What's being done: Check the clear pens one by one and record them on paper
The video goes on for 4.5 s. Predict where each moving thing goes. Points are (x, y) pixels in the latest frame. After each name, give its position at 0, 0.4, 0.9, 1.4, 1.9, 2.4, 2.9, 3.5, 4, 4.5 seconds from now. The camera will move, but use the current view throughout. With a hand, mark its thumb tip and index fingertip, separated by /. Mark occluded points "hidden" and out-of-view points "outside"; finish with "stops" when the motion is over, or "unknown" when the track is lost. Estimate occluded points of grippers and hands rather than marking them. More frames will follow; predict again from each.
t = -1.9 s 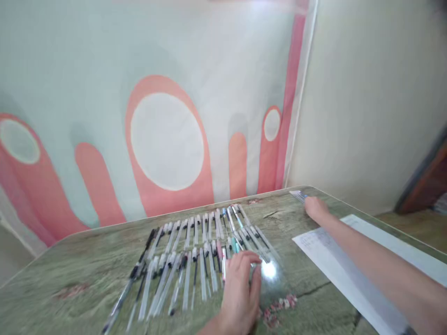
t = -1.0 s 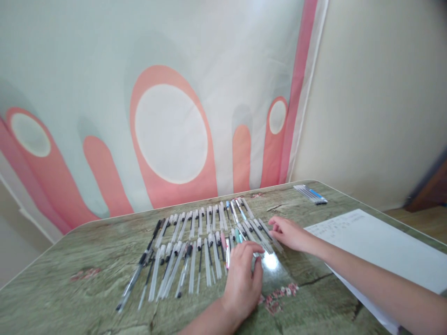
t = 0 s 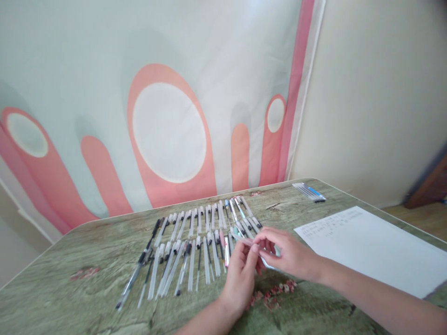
clear pen barrel: (257, 248) (239, 238) (218, 231) (212, 232) (215, 234) (232, 235) (233, 234) (236, 233) (237, 234) (235, 237)
thin black ink refill: hidden hidden (272, 219) (255, 221) (254, 226) (253, 233) hidden hidden hidden hidden
left hand: (256, 248)/(260, 250) (242, 240)/(246, 239) (222, 229)/(225, 229) (215, 228)/(218, 232) (221, 229)/(224, 234) (238, 234)/(240, 235) (233, 232)/(232, 232) (236, 234)/(235, 233) (237, 234)/(235, 232) (239, 235)/(237, 234)
right hand: (262, 254)/(255, 249) (269, 232)/(270, 232) (279, 225)/(282, 230) (270, 221)/(268, 224) (269, 224)/(267, 228) (265, 234)/(260, 230) (270, 225)/(262, 224) (265, 234)/(258, 231) (269, 233)/(270, 235) (268, 229)/(266, 229)

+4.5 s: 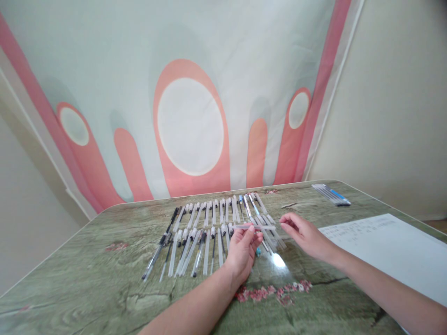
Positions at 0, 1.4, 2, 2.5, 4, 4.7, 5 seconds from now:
right hand: (284, 225)/(282, 225) (283, 232)/(280, 227) (284, 234)/(281, 234) (284, 232)/(286, 245) (283, 236)/(283, 244) (282, 234)/(282, 242) (283, 232)/(286, 248)

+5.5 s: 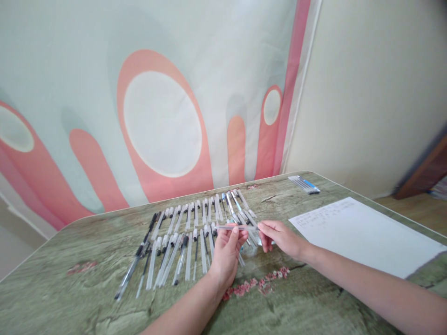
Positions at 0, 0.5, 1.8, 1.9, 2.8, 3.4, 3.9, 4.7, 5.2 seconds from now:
clear pen barrel: (239, 227) (243, 227) (344, 210) (343, 211) (340, 212) (340, 212) (341, 212) (346, 210) (308, 211)
left hand: (239, 228)/(236, 226) (241, 229)/(243, 228) (277, 261)/(281, 269) (278, 261)/(281, 270) stops
right hand: (260, 224)/(263, 242) (257, 241)/(250, 220) (321, 216)/(326, 222) (321, 216)/(327, 223) (322, 218)/(323, 222) (322, 217)/(324, 221) (323, 217)/(326, 222) (323, 215)/(327, 220) (292, 211)/(288, 210)

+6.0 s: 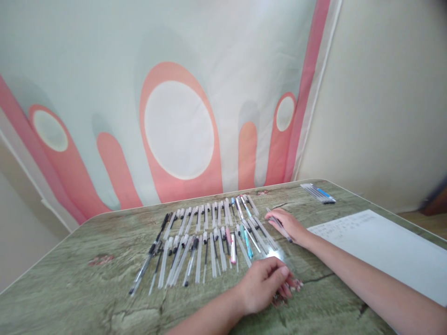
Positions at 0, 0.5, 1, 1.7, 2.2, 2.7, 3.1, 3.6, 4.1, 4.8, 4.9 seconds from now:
clear pen barrel: (281, 227) (275, 229) (287, 224) (286, 228) (286, 228) (290, 232) stops
left hand: (290, 269)/(294, 282) (297, 268)/(295, 278) (262, 236)/(261, 230) (260, 234)/(260, 235) (260, 233)/(260, 236) (252, 227)/(256, 232) (253, 228)/(257, 234) stops
right hand: (272, 222)/(266, 220) (266, 223)/(262, 222) (265, 224)/(263, 218) (264, 230)/(263, 224) (265, 230)/(263, 224) unknown

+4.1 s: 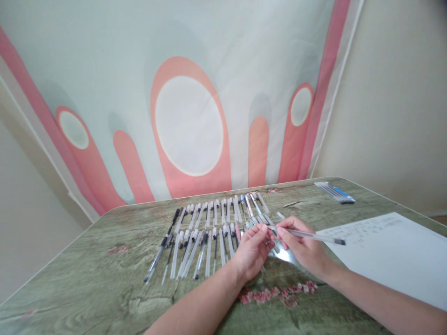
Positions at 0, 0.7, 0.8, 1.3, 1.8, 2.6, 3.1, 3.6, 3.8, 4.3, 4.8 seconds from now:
clear pen barrel: (309, 235) (308, 236) (307, 235) (309, 228) (316, 210) (291, 228) (286, 243) (293, 249) (293, 248) (290, 249) (263, 225)
clear pen cap: (281, 215) (281, 215) (281, 215) (281, 215) (281, 215) (283, 214) (266, 225) (260, 223) (262, 225) (266, 226) (245, 212)
left hand: (266, 227)/(269, 234) (267, 228)/(268, 234) (267, 229)/(268, 234) (274, 233)/(274, 225) (273, 231)/(272, 225) (265, 227)/(266, 227) (263, 226)/(266, 226) (256, 221)/(260, 225) (261, 224)/(263, 225) (270, 230)/(266, 223) (253, 216)/(244, 207)
right hand: (280, 230)/(280, 232) (279, 232)/(279, 235) (279, 231)/(279, 234) (282, 224)/(283, 229) (293, 205)/(287, 205) (287, 218)/(278, 214) (276, 234)/(269, 225) (279, 241)/(275, 236) (279, 240)/(277, 238) (274, 241)/(273, 240) (279, 247)/(269, 242)

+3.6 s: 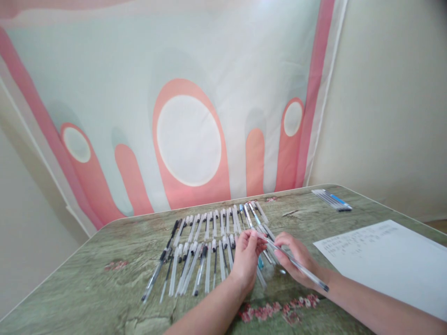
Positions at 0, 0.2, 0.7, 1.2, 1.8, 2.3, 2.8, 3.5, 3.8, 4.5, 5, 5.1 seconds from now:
clear pen barrel: (292, 261) (292, 259) (289, 260) (262, 236) (266, 240) (266, 244) (266, 245) (257, 227) (296, 195) (323, 197) stops
white sheet of paper: (390, 265) (390, 265) (390, 265) (390, 265) (390, 265) (390, 265) (390, 265) (390, 265) (390, 265) (390, 265) (408, 278) (384, 273)
clear pen cap: (259, 234) (261, 236) (265, 237) (245, 223) (252, 229) (252, 232) (252, 232) (237, 219) (282, 185) hidden hidden hidden
left hand: (255, 232)/(259, 237) (260, 235)/(262, 236) (269, 241)/(265, 234) (252, 227)/(244, 218) (268, 240)/(250, 223) (267, 242)/(250, 226) (265, 240)/(249, 226) (249, 227)/(230, 215) (267, 240)/(254, 219) (274, 250)/(271, 234) (276, 250)/(275, 237) (276, 250)/(274, 237)
right hand: (279, 253)/(274, 247) (278, 251)/(277, 250) (274, 253)/(273, 251) (279, 258)/(269, 253) (281, 265)/(266, 257) (284, 267)/(272, 262) (281, 264)/(271, 262) (274, 235)/(270, 239) (306, 203)/(306, 206) (331, 207)/(333, 208) (342, 247)/(334, 227) (328, 244)/(322, 224)

